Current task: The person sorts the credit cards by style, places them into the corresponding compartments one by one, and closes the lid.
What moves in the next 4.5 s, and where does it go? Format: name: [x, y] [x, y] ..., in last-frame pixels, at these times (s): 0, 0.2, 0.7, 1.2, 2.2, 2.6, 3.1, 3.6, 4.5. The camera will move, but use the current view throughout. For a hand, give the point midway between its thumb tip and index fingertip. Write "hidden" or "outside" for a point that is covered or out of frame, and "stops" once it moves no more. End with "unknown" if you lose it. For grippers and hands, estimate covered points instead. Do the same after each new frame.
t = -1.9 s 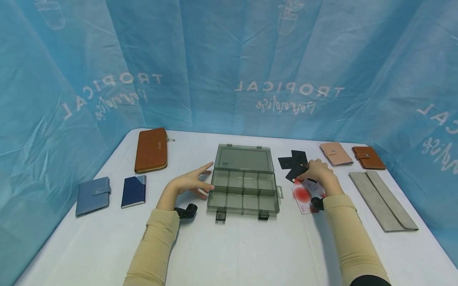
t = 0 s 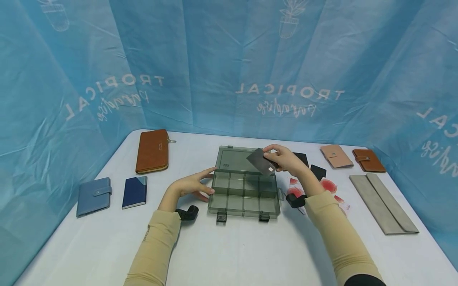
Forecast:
black credit card: [262, 161] [248, 162] [231, 178] [227, 182] [229, 186] stops
black credit card: [301, 159] [301, 159] [301, 159] [301, 159] [301, 159] [301, 159] [294, 169] [292, 165] [275, 153]
right hand: [258, 152] [248, 157] [232, 171] [231, 174] [244, 164] [285, 161] [287, 162] [289, 164] [277, 144]

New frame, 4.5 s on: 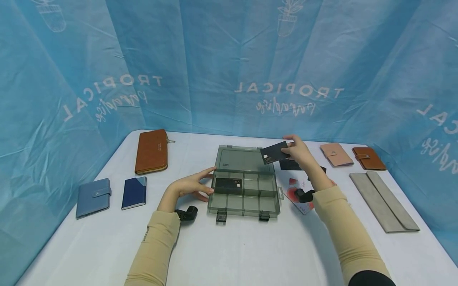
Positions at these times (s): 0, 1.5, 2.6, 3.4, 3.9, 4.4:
black credit card: [275, 153] [227, 183] stops
black credit card: [290, 165] [290, 165] [287, 165] [291, 162] [278, 156] [261, 177]
right hand: [276, 143] [232, 178] [278, 161] [281, 153] [280, 149] [262, 171]

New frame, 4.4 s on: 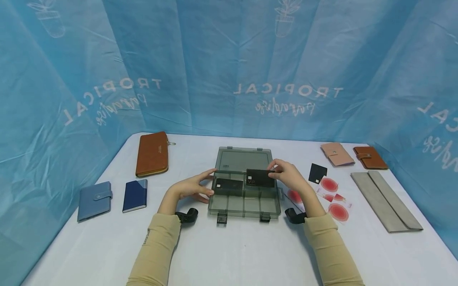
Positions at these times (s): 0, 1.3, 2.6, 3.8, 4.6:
black credit card: [260, 178] [257, 188] stops
black credit card: [317, 173] [319, 172] [295, 169] [278, 153] [262, 176]
right hand: [262, 172] [288, 170] [296, 177] [278, 157] [252, 166]

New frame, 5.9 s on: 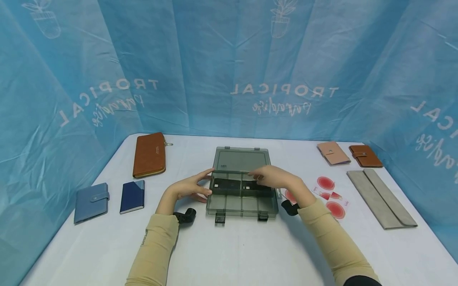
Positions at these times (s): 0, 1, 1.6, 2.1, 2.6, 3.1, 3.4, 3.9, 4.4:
red and white card: hidden [305, 201] [291, 176] [256, 180] [234, 199] [224, 202] stops
right hand: [248, 177] [290, 196] [287, 167] [257, 170] [236, 192] [230, 199] [231, 198] [257, 173] [278, 173]

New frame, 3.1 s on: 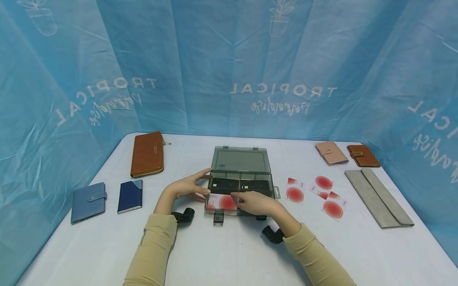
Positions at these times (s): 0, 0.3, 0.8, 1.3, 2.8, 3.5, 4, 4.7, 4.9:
red and white card: [295, 191] [295, 191] [295, 191] [295, 191] [263, 183] [256, 203] stops
right hand: [228, 199] [230, 197] [255, 172] [276, 173] [259, 177] [249, 195] [248, 199] [292, 181] [305, 180]

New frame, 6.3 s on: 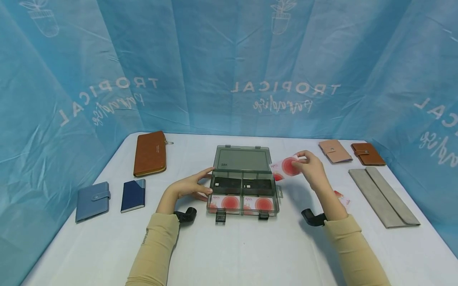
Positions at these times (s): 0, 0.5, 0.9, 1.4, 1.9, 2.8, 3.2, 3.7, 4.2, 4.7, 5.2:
red and white card: [285, 168] [245, 188] [228, 198] [224, 202] stops
red and white card: [341, 201] [341, 201] [341, 201] [341, 201] [341, 201] [341, 201] [328, 202] [302, 190] [277, 179] [260, 195] [257, 204]
right hand: [287, 159] [246, 180] [230, 191] [228, 197] [234, 194] [318, 197] [315, 193] [299, 179] [277, 164] [249, 184] [248, 197]

